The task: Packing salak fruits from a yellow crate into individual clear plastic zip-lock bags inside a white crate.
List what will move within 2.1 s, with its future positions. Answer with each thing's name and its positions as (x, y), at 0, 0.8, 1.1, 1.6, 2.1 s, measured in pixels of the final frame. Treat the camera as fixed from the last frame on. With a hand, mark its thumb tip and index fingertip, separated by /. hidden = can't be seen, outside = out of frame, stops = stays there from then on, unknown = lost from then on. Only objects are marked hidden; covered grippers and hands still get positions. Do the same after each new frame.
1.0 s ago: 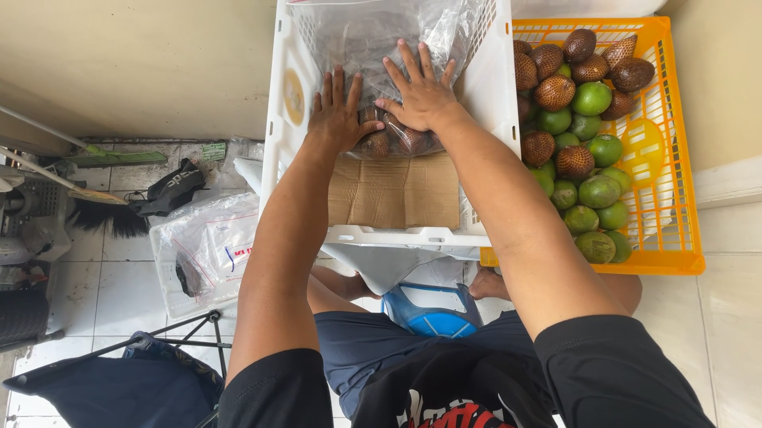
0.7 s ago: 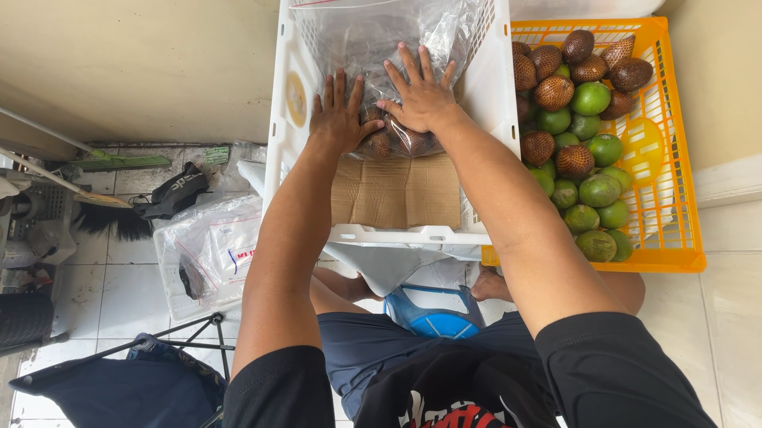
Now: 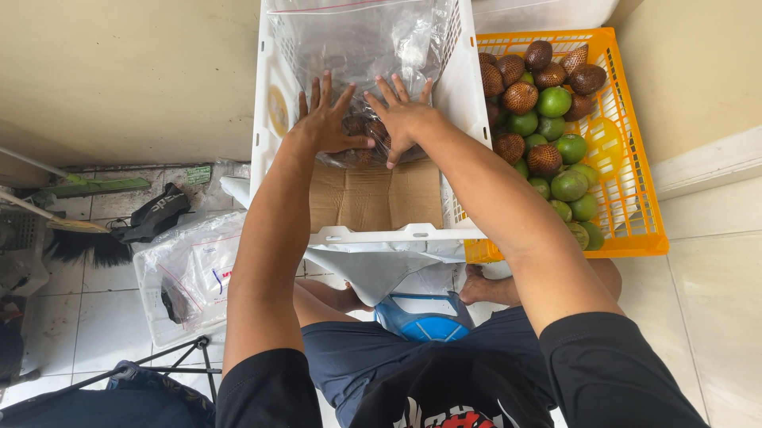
clear zip-lock bag of salak fruits: (361, 87) (368, 78) (363, 75) (360, 74) (382, 62)
left hand: (371, 148)/(351, 83) (372, 162)/(363, 88) (378, 148)/(370, 85) (371, 133)/(366, 82) (404, 104)/(408, 76)
right hand: (390, 172)/(365, 92) (375, 125)/(369, 72) (497, 57)/(499, 33) (564, 83)/(569, 68) (560, 81)/(561, 69)

